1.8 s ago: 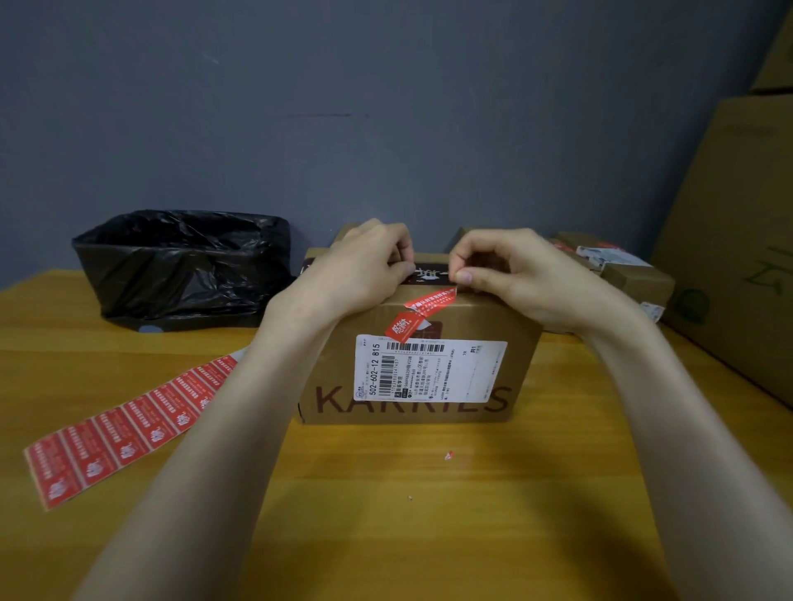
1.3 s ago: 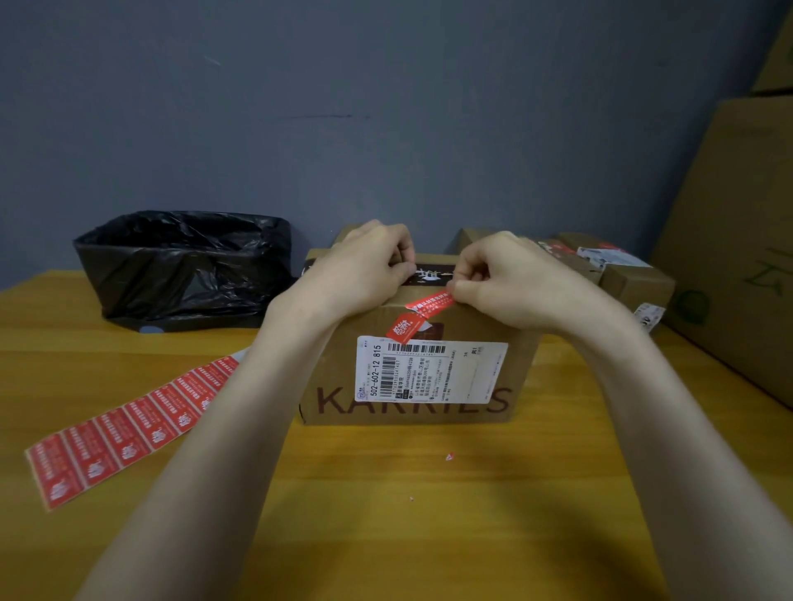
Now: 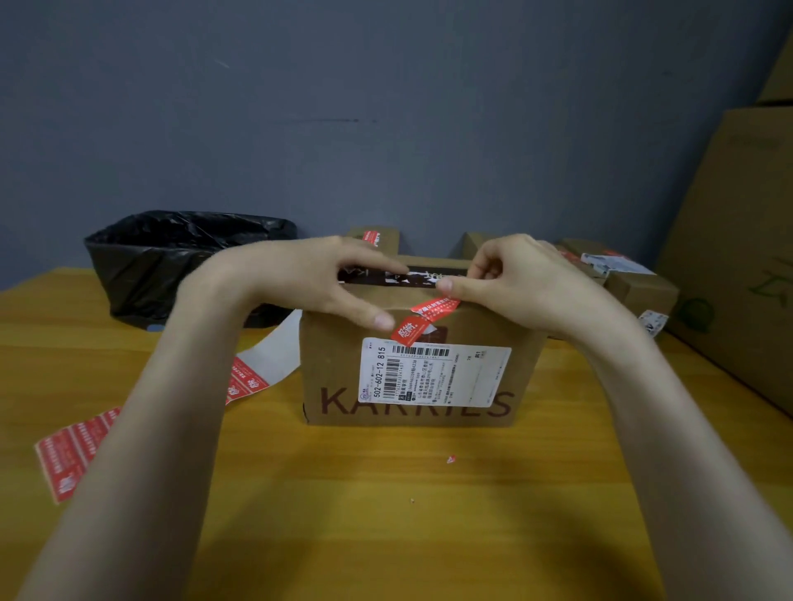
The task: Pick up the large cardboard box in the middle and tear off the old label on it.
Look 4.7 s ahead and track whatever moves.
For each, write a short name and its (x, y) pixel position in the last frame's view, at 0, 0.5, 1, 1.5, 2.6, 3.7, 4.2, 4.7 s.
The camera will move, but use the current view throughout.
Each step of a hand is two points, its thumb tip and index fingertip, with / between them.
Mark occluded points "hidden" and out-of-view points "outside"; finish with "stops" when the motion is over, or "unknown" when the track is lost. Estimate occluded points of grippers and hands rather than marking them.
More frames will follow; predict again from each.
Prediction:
large KARRIES cardboard box: (419, 352) (417, 350) (416, 349) (422, 345) (445, 357) (439, 338) stops
old worn red label: (424, 317) (423, 299) (424, 300) (436, 282) (452, 259) (502, 205) (473, 217) (494, 220)
left hand: (398, 318)/(418, 264) (389, 321)/(413, 258) (376, 324)/(394, 256) (384, 295)/(392, 248) (394, 286)/(386, 284) (389, 319)/(402, 260) (454, 226)/(447, 225) (466, 236)/(463, 235)
right hand: (430, 276)/(464, 289) (432, 260)/(449, 271) (436, 264)/(453, 273) (450, 251)/(463, 257) (444, 260)/(477, 243) (510, 198)/(516, 199) (474, 214)/(494, 212) (470, 219)/(500, 215)

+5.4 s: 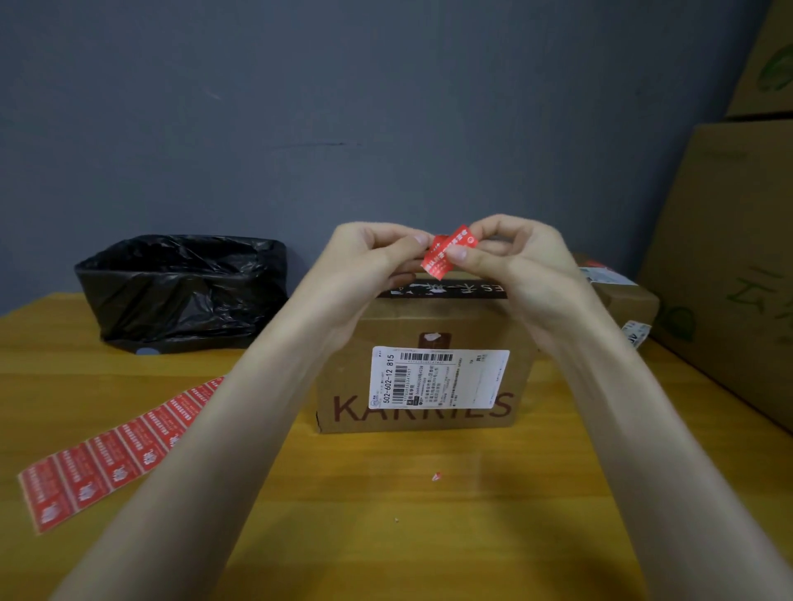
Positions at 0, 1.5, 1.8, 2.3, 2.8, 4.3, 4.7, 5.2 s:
old worn red label: (446, 252) (459, 249) (427, 237) (409, 244) (253, 198) (217, 236) hidden hidden
left hand: (425, 239)/(443, 243) (449, 241)/(451, 245) (423, 245)/(429, 225) (412, 242)/(413, 238) (252, 195)/(252, 191) (217, 225)/(218, 229) (219, 251)/(203, 249) (209, 238)/(221, 241)
right hand: (439, 251)/(455, 244) (455, 234)/(455, 235) (451, 238)/(447, 227) (402, 240)/(440, 210) (247, 203)/(254, 204) (237, 228)/(257, 213) (250, 241)/(255, 231) (265, 221)/(254, 217)

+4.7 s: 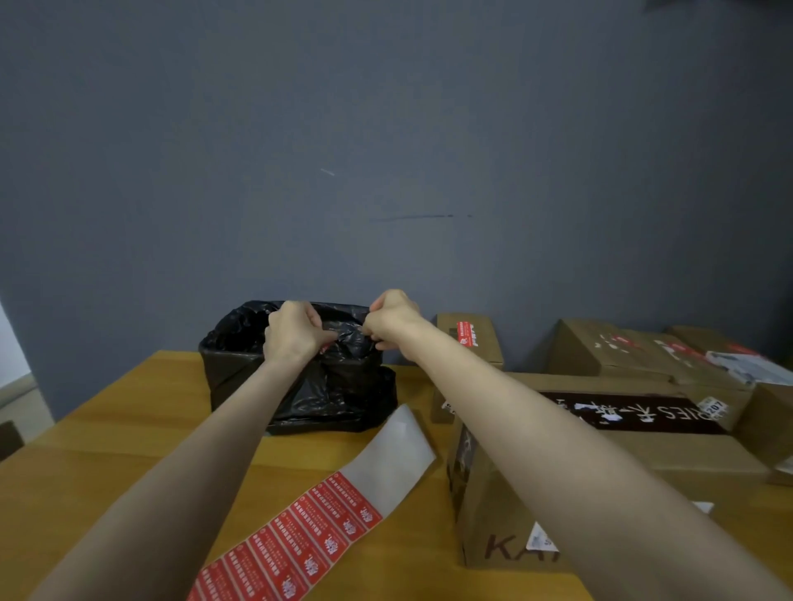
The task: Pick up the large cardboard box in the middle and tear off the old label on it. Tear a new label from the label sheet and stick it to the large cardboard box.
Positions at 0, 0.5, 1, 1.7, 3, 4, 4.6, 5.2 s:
new red label: (354, 501) (354, 501) (354, 501) (358, 512) (356, 557) (417, 533) (654, 449) (646, 395)
strip of red labels on white backing: (316, 527) (316, 527) (316, 527) (319, 562) outside outside outside outside
left hand: (335, 333)/(325, 335) (332, 324)/(340, 325) (496, 361)/(488, 365) (373, 523)/(320, 490) (345, 524)/(358, 516) (288, 503)/(293, 511) (481, 360)/(508, 386) (600, 376)/(605, 364)
right hand: (369, 326)/(371, 312) (391, 310)/(385, 309) (545, 343)/(548, 361) (581, 475)/(569, 377) (348, 519)/(350, 512) (426, 481)/(424, 511) (685, 420)/(689, 453) (675, 378)/(677, 382)

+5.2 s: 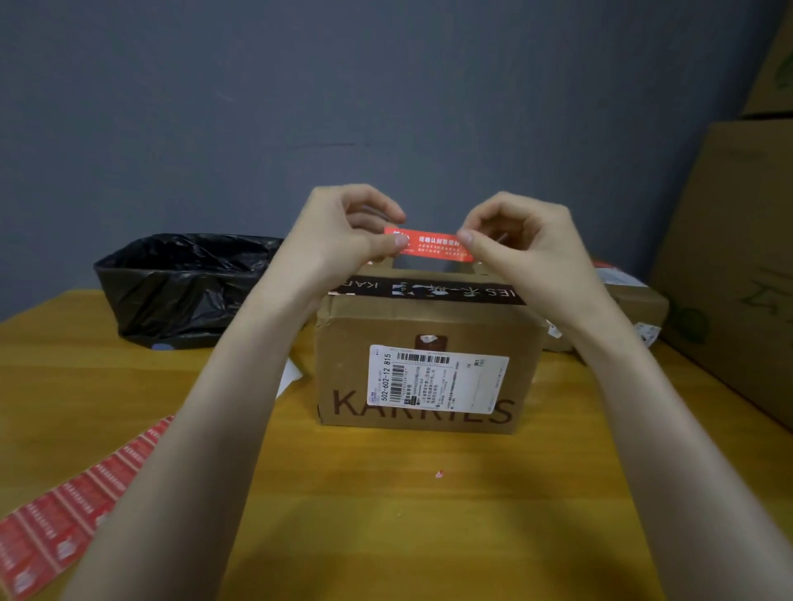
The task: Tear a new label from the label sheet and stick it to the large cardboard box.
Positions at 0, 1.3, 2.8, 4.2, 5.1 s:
new red label: (430, 244) (437, 251) (436, 268) (431, 286) (431, 288)
left hand: (408, 240)/(405, 225) (406, 241)/(407, 247) (404, 245)/(379, 227) (394, 265)/(381, 250) (393, 270)/(385, 257)
right hand: (456, 231)/(457, 234) (463, 238)/(468, 237) (465, 249)/(486, 224) (455, 269)/(476, 252) (456, 270)/(476, 251)

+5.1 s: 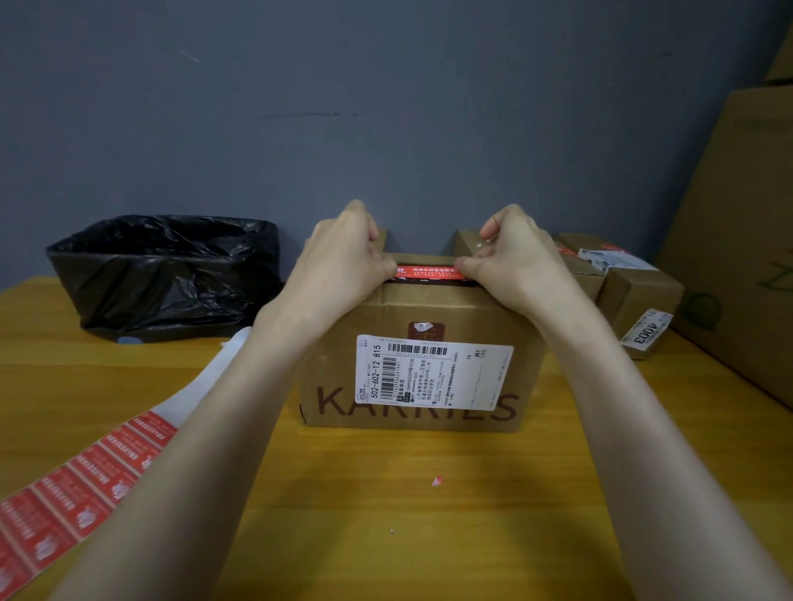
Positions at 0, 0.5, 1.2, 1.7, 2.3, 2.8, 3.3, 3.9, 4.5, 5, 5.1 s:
large KARRIES cardboard box: (419, 347) (419, 347) (419, 347) (419, 347) (419, 347) (419, 342) (434, 346) (418, 361) (426, 355) (426, 324) (423, 328)
new red label: (426, 273) (427, 273) (426, 272) (422, 274) (425, 271) (425, 271) (439, 282) (415, 378) (424, 402) hidden hidden
left hand: (383, 252)/(373, 238) (384, 255)/(374, 242) (353, 241)/(410, 251) (370, 261)/(443, 269) (337, 252)/(392, 270) (402, 337)/(395, 244) (355, 213)/(341, 222) (338, 238)/(318, 255) (358, 259)/(339, 284) (342, 199)/(336, 235) (342, 203)/(329, 238)
right hand: (455, 253)/(477, 231) (455, 257)/(480, 233) (490, 250)/(434, 262) (429, 259)/(458, 251) (458, 256)/(474, 250) (483, 233)/(485, 238) (519, 220)/(523, 257) (507, 275)/(523, 291) (491, 272)/(517, 283) (512, 216)/(516, 246) (511, 225)/(517, 244)

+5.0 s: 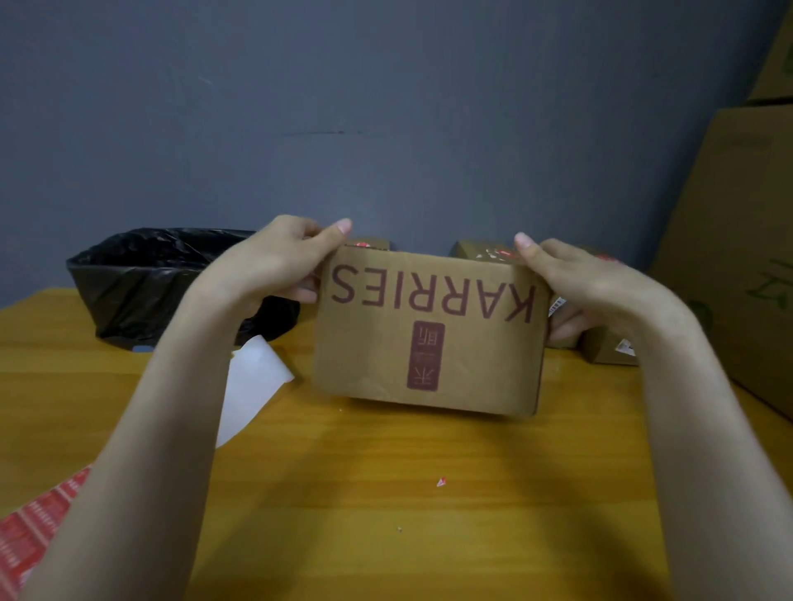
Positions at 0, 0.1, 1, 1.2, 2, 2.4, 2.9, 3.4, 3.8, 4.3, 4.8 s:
large KARRIES cardboard box: (430, 332) (428, 336) (419, 361) (418, 360) (419, 363) (419, 363) (419, 363) (419, 363) (421, 365) (415, 375) (419, 325)
left hand: (351, 215)/(345, 248) (351, 219)/(339, 251) (364, 271)/(357, 258) (367, 271)/(368, 260) (346, 275)/(382, 279) (346, 272)/(382, 275) (346, 275)/(382, 277) (348, 276)/(382, 277) (359, 287)/(381, 282) (407, 290)/(381, 279) (394, 287)/(383, 243)
right hand: (510, 231)/(515, 258) (509, 239)/(515, 256) (502, 296)/(522, 304) (498, 304)/(512, 284) (409, 271)/(379, 267) (412, 279)/(370, 284) (430, 269)/(391, 290) (469, 286)/(437, 295) (449, 278)/(452, 278) (450, 292)/(446, 264) (448, 284)/(462, 229)

